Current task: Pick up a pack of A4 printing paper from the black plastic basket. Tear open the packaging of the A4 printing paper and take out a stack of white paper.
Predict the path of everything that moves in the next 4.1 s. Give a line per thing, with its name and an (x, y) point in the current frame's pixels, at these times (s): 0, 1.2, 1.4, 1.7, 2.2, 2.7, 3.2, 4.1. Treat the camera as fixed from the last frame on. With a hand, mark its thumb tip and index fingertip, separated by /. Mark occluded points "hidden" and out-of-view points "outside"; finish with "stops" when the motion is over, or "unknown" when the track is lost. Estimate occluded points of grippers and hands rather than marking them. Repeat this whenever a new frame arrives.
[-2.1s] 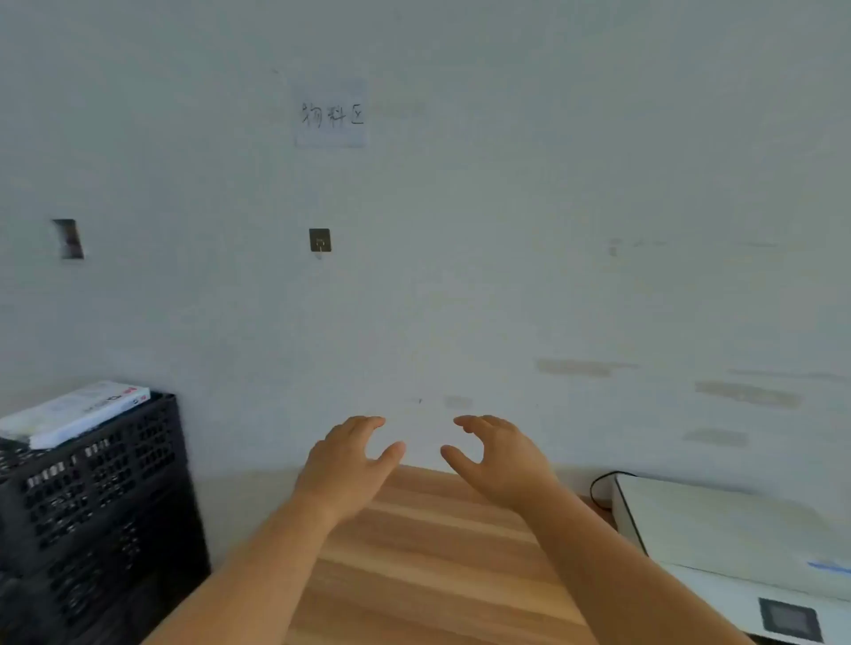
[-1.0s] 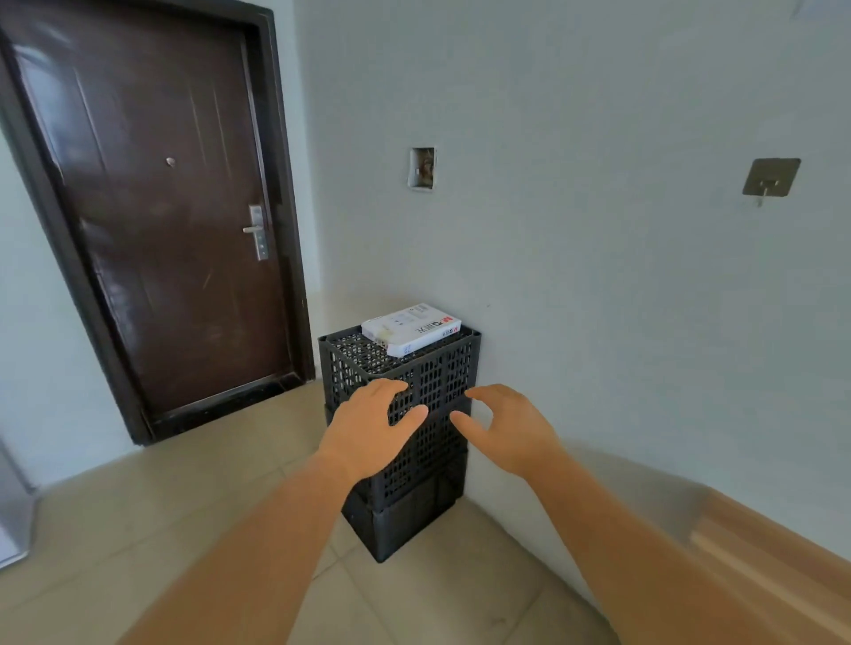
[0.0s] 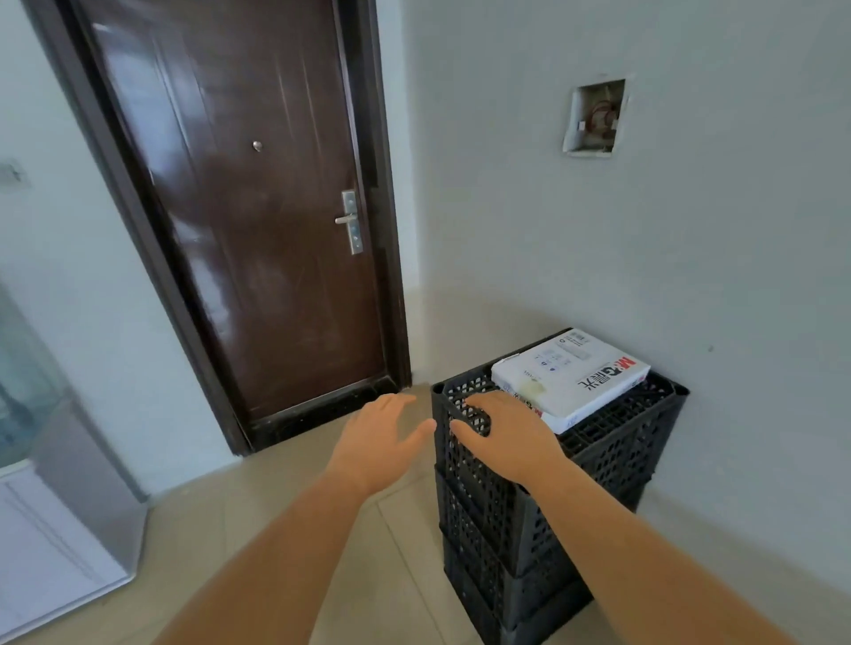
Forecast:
left hand: (432, 419)/(415, 395) (533, 356)/(543, 349) (528, 359)/(539, 352) (520, 359)/(533, 352) (518, 362)/(529, 355) (519, 367)/(529, 359) (521, 394)/(538, 372) (516, 402)/(529, 392)
right hand: (454, 420)/(465, 395) (542, 371)/(563, 370) (533, 371)/(552, 372) (539, 382)/(551, 387) (551, 388)/(553, 396) (516, 401)/(518, 402) (523, 404)/(530, 404) (548, 432)/(578, 411)

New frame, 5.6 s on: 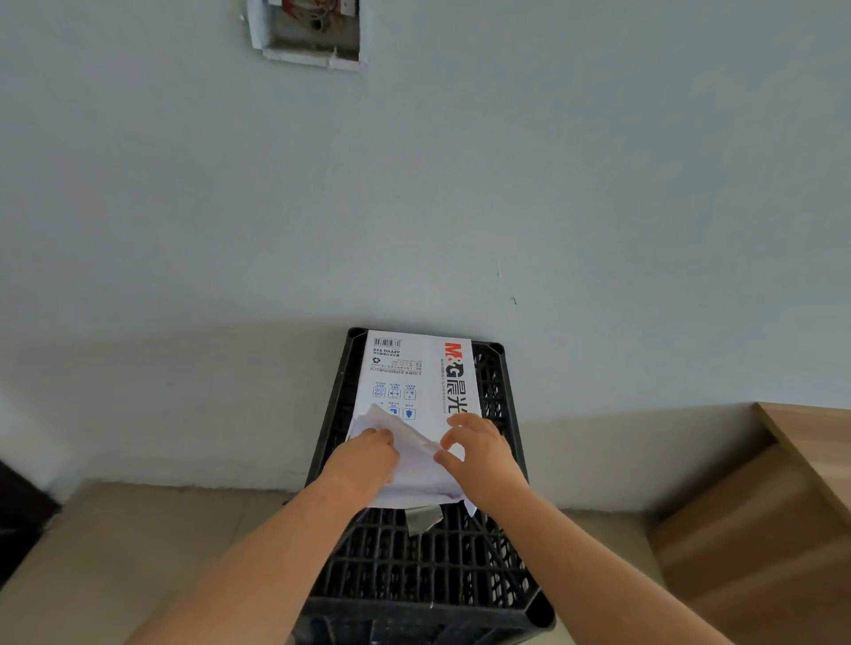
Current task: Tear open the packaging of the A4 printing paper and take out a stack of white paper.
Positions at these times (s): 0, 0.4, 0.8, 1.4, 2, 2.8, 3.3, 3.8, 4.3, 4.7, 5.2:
stack of white paper: (415, 485) (414, 485) (414, 484) (420, 488) (430, 513) (416, 545) (416, 566) (420, 618) outside outside outside
left hand: (382, 464)/(380, 455) (388, 456)/(387, 448) (367, 466)/(381, 458) (376, 472)/(395, 448) (355, 595)/(378, 549) (358, 534)/(348, 510) (353, 576)/(359, 537) outside/(351, 598) outside outside (712, 637)/(722, 554)
right hand: (437, 448)/(440, 447) (437, 449)/(439, 445) (436, 448)/(439, 444) (433, 458)/(435, 452) (485, 472)/(497, 481) (483, 555)/(491, 539) (478, 588)/(478, 575) outside/(483, 641) outside outside outside

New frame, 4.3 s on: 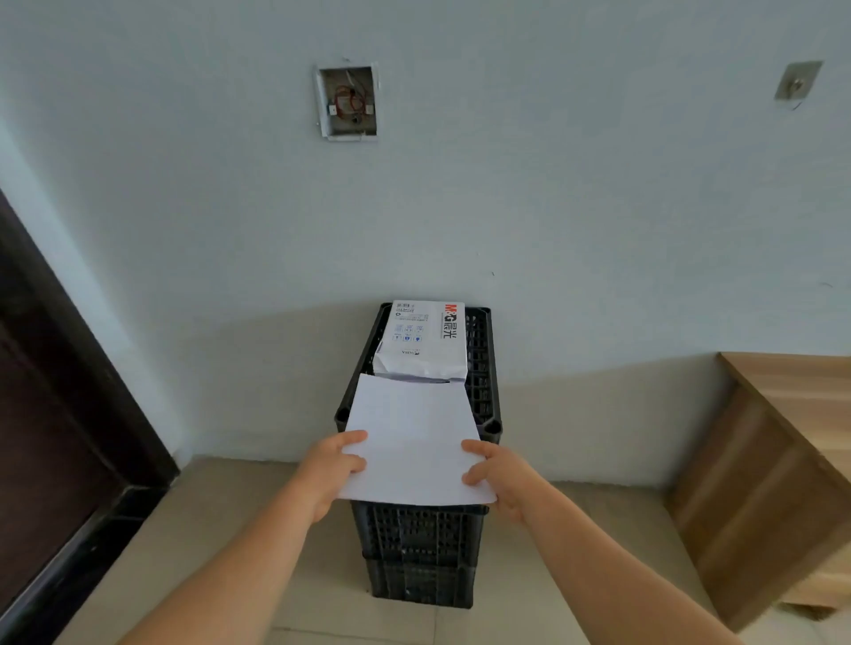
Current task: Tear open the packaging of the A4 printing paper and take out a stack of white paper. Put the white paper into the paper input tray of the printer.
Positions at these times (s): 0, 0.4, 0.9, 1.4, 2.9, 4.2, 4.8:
stack of white paper: (415, 436) (446, 362) (606, 348) outside outside outside outside
left hand: (361, 465)/(368, 435) (391, 411)/(398, 370) (543, 368)/(552, 334) (791, 405)/(804, 372) outside outside outside
right hand: (464, 484)/(457, 448) (503, 424)/(500, 384) (653, 409)/(662, 377) outside outside outside outside

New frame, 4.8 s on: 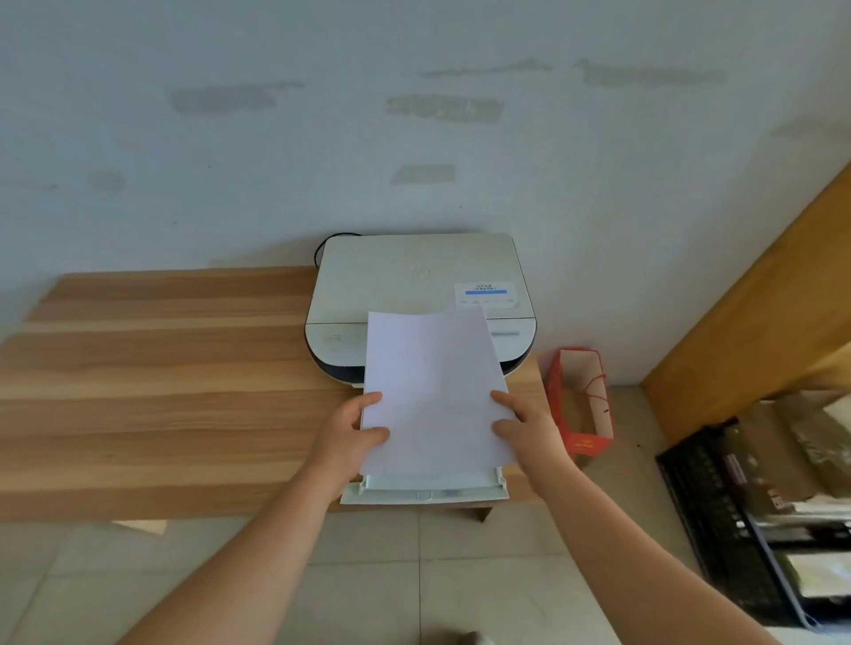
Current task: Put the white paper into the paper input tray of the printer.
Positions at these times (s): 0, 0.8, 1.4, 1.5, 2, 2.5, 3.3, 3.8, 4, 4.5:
stack of white paper: (432, 391) (429, 490) (430, 473) (430, 470) (428, 441) (430, 428) stops
left hand: (386, 434)/(381, 395) (377, 543)/(378, 506) (371, 522)/(377, 496) (365, 519)/(375, 494) (370, 473)/(373, 458) (373, 440)/(374, 427) (368, 440)/(374, 436) (402, 473)/(413, 438) (399, 478)/(412, 442) (401, 482)/(413, 444)
right hand: (499, 426)/(493, 394) (496, 536)/(485, 508) (495, 517)/(484, 491) (493, 515)/(483, 489) (489, 466)/(478, 447) (478, 429)/(473, 417) (483, 435)/(483, 423) (465, 478)/(452, 437) (467, 482)/(452, 438) (469, 486)/(453, 443)

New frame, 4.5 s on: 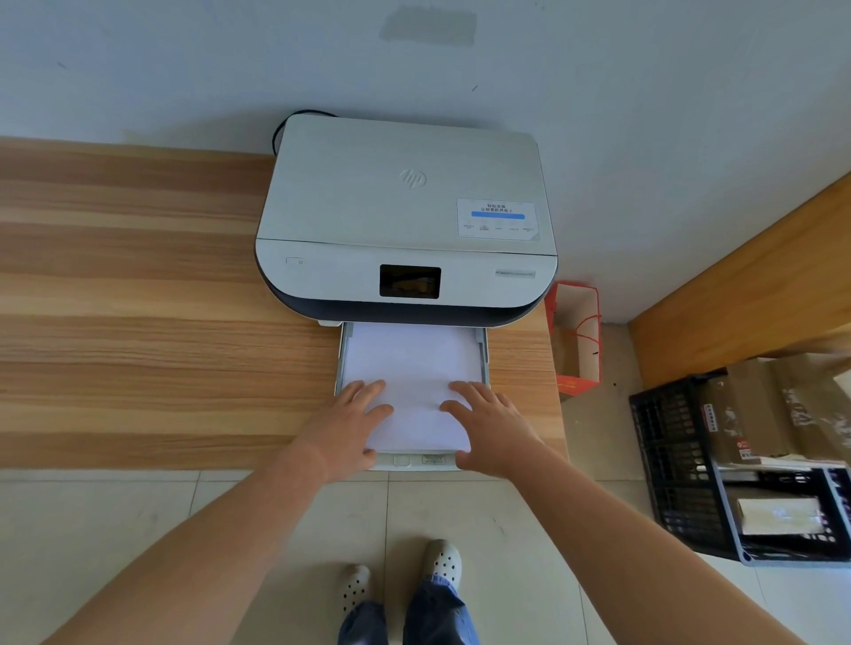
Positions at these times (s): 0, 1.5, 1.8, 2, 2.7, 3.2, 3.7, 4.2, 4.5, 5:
printer paper input tray: (412, 399) (410, 384) (410, 385) (410, 387) (407, 391) (402, 395) (402, 405) (403, 391) (405, 370) (406, 336)
left hand: (375, 444)/(392, 400) (340, 363)/(338, 379) (342, 364)/(338, 380) (343, 364)/(339, 379) (345, 363)/(343, 376) (350, 368)/(337, 375) (381, 488)/(382, 427) (381, 457)/(373, 398) (374, 430)/(379, 366) (373, 370)/(363, 304)
right hand: (455, 453)/(440, 401) (492, 369)/(487, 376) (488, 370)/(488, 375) (490, 371)/(486, 373) (491, 373)/(486, 370) (476, 373)/(487, 371) (428, 477)/(439, 424) (433, 444)/(436, 383) (432, 416)/(438, 353) (438, 369)/(450, 300)

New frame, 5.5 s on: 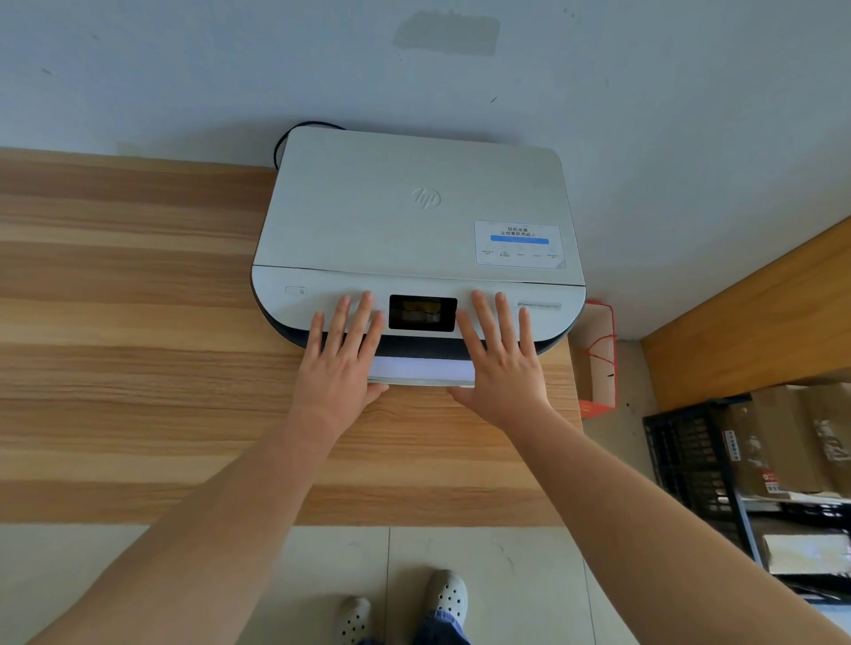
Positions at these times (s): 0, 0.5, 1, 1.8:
left hand: (383, 385)/(375, 309) (379, 376)/(374, 310) (382, 368)/(375, 308) (394, 368)/(376, 311)

